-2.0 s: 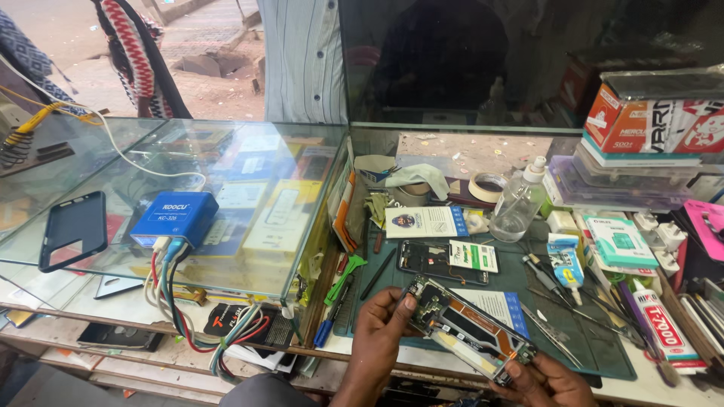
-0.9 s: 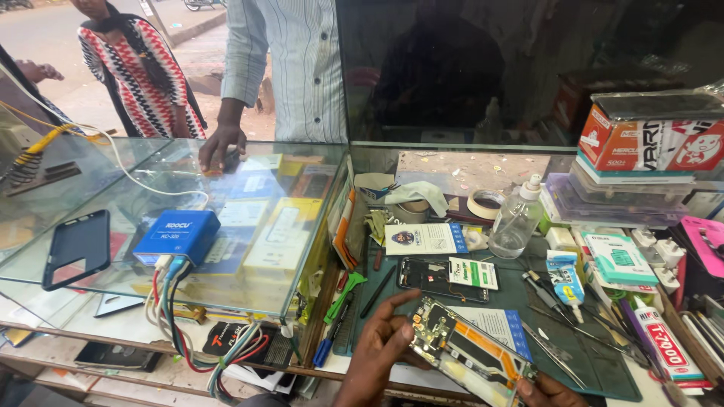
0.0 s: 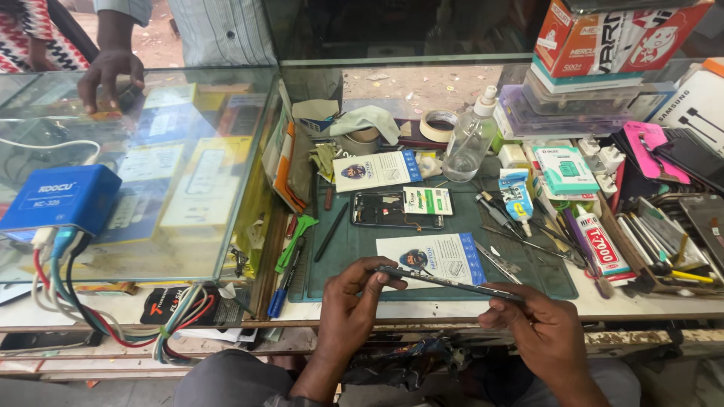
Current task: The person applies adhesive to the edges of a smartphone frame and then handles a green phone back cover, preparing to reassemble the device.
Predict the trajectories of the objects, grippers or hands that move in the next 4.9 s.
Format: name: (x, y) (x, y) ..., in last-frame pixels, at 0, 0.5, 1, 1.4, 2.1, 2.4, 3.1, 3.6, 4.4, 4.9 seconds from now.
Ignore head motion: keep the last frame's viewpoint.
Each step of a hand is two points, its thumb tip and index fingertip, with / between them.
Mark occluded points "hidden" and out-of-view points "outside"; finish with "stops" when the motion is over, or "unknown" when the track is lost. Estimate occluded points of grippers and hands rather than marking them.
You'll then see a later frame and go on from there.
smartphone mid-frame: (447, 283) (446, 287) (436, 286) (425, 284) (423, 280) (417, 280) (429, 275) (426, 264) (356, 237) (350, 270)
green-backed phone panel: hidden hidden hidden hidden hidden hidden (445, 284) (447, 268) (443, 266) (397, 184)
left hand: (385, 273)/(392, 266) (383, 270)/(392, 264) (368, 268)/(383, 250) (368, 266)/(356, 225) (392, 255)/(375, 237) (407, 258)/(366, 215) (460, 272)/(410, 202) (454, 261)/(406, 190) (380, 216)/(346, 174) (353, 245)/(344, 208)
right hand: (499, 303)/(490, 285) (498, 305)/(489, 288) (500, 315)/(487, 290) (492, 327)/(511, 273) (458, 308)/(462, 285) (444, 327)/(443, 298) (454, 316)/(440, 276) (456, 312)/(444, 271) (463, 290)/(442, 266) (433, 160)/(404, 178)

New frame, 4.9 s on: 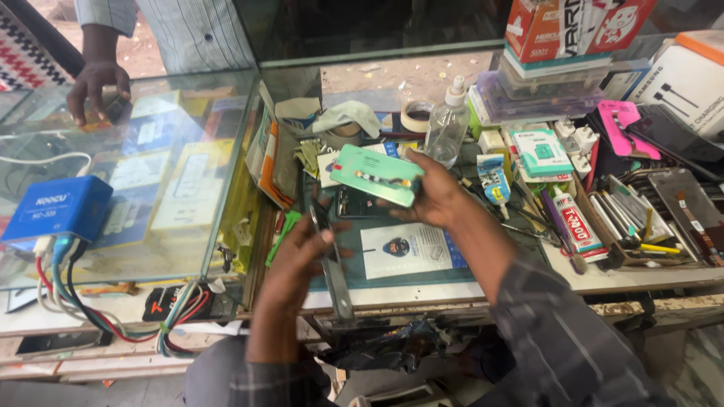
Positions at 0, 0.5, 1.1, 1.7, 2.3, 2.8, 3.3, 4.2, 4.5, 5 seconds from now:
smartphone mid-frame: (331, 260) (342, 274) (334, 274) (335, 271) (378, 248) (384, 263) (390, 261) (391, 258) stops
green-backed phone panel: (377, 175) (366, 158) stops
metal tweezers: (478, 248) (478, 248) (478, 248) (478, 248) (478, 248) (469, 241) (542, 237) (536, 208) (527, 204) (505, 209)
white and blue Nipton packet: (412, 248) (412, 248) (412, 248) (386, 251) (395, 228) stops
left hand: (330, 236)/(324, 201) (333, 246)/(340, 219) (322, 250)/(326, 219) (319, 251)/(316, 216) (369, 272)/(328, 218) (366, 288)/(336, 237) (374, 287)/(342, 236) stops
right hand: (409, 150)/(384, 169) (383, 128)/(399, 140) (392, 202)/(397, 183) (404, 280)/(397, 252) (412, 287)/(410, 228) (463, 261)/(463, 237) (543, 241)/(545, 231) (553, 207)/(556, 206) (541, 208)/(546, 203) (487, 202)/(495, 199)

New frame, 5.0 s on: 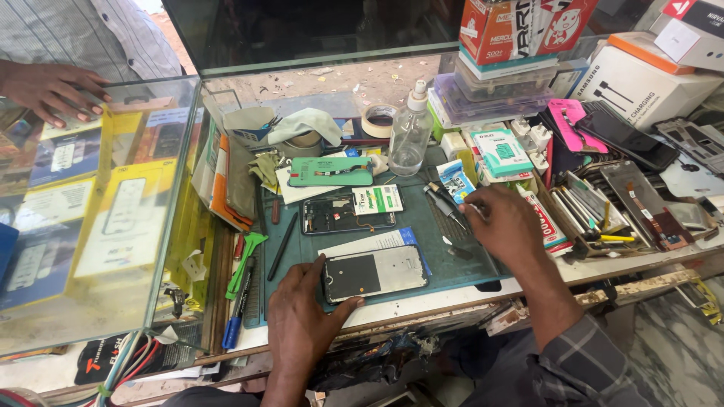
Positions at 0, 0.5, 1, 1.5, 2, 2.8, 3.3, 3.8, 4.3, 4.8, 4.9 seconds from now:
smartphone mid-frame: (374, 274) (376, 273) (377, 266) (379, 269) (383, 267) (382, 270) (380, 272) (394, 266) stops
red and white T-7000 glue tube: (545, 224) (545, 224) (545, 224) (545, 224) (545, 224) (545, 224) (545, 224) (547, 216) (549, 208) (551, 201) (550, 186)
metal tweezers: (477, 211) (510, 229) stops
white and blue Nipton packet: (369, 242) (369, 242) (389, 285) (398, 293) stops
left hand: (357, 304)/(319, 255) (362, 305)/(324, 252) (368, 295)/(329, 247) (374, 298)/(333, 245) (384, 299)/(334, 244) (398, 300)/(353, 257) (384, 304)/(340, 259) (383, 307)/(339, 257) (385, 311)/(338, 264) stops
right hand: (462, 208)/(469, 204) (417, 296)/(422, 239) (423, 272)/(430, 251) (489, 279)/(409, 249) (535, 292)/(445, 225) (481, 278)/(428, 241) (483, 226)/(489, 215) (530, 205)/(537, 203) (527, 201)/(531, 195) (534, 167)/(554, 169) (544, 158)/(566, 150)

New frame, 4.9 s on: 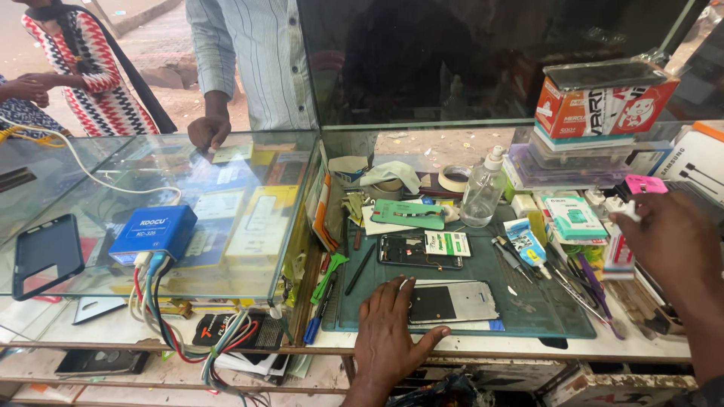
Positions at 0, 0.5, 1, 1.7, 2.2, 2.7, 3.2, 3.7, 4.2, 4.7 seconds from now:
red and white T-7000 glue tube: (620, 243) (488, 313) (475, 374) (461, 388) (458, 403) (443, 384) (432, 381) (442, 367) (475, 344) (536, 338)
small white glue cap: hidden (531, 307) (512, 350) (499, 372) (491, 393) (515, 353) (565, 304) (541, 291) stops
left hand: (446, 327)/(405, 282) (463, 355)/(430, 291) (468, 389)/(455, 371) (437, 370)/(440, 378) (434, 376)/(437, 404) (416, 365)/(418, 392) (412, 364)/(419, 400) (427, 370)/(436, 388) (477, 371)/(469, 356) (422, 336)/(402, 273)
right hand: (614, 217)/(638, 212) (520, 323)/(527, 306) (505, 351)/(509, 349) (507, 376)/(509, 365) (497, 382)/(500, 383) (526, 363)/(522, 350) (565, 307)/(567, 296) (555, 298)/(553, 285) (479, 382)/(476, 350) (534, 360)/(535, 340)

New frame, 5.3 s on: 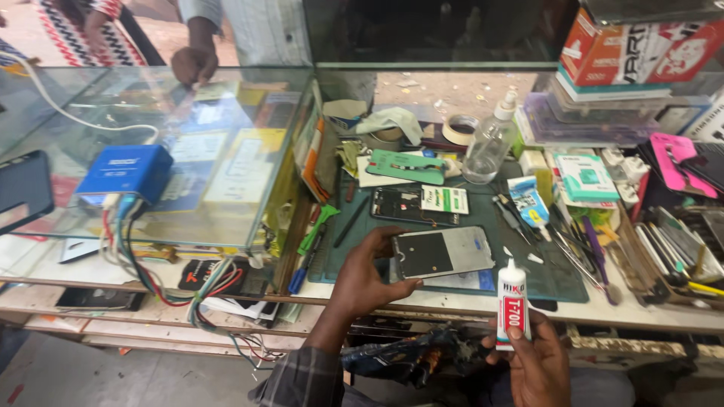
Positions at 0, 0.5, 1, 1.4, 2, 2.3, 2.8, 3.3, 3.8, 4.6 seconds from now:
smartphone mid-frame: (442, 253) (422, 321) (382, 379) (402, 392) (418, 403) stops
red and white T-7000 glue tube: (512, 306) (551, 311) (477, 340) (469, 376) outside stops
left hand: (419, 284)/(404, 231) (363, 326)/(378, 271) (349, 313)/(399, 295) (394, 327)/(436, 344) (421, 341)/(462, 377) stops
right hand: (514, 331)/(513, 309) (566, 339)/(556, 316) (492, 358)/(481, 337) (486, 388)/(475, 361) outside/(434, 406) outside/(434, 405) outside/(426, 404) outside/(426, 404) outside/(432, 403) outside/(432, 404)

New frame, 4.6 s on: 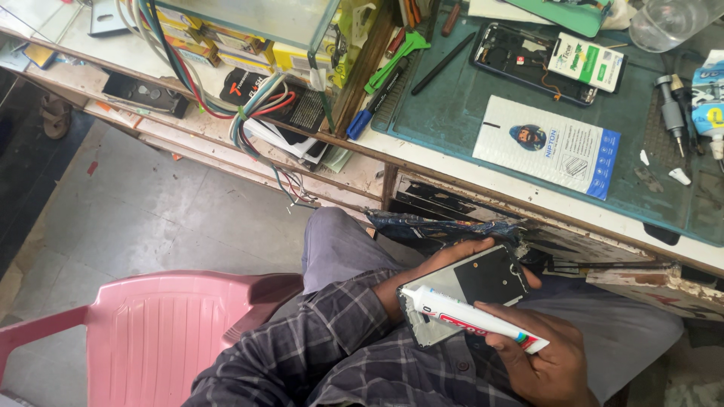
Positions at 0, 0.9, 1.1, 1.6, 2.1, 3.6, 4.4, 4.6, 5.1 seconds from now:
red and white T-7000 glue tube: (471, 318) (473, 318) (474, 319) (478, 318) (483, 316) (501, 306) (510, 304) (513, 303) (521, 302)
right hand: (488, 336)/(487, 304) (491, 332)/(488, 303) (492, 334)/(490, 303) (496, 332)/(492, 303) (501, 330)/(494, 301) (518, 317)/(513, 296) (525, 313)/(522, 292) (529, 312)/(524, 291) (536, 311)/(531, 290)

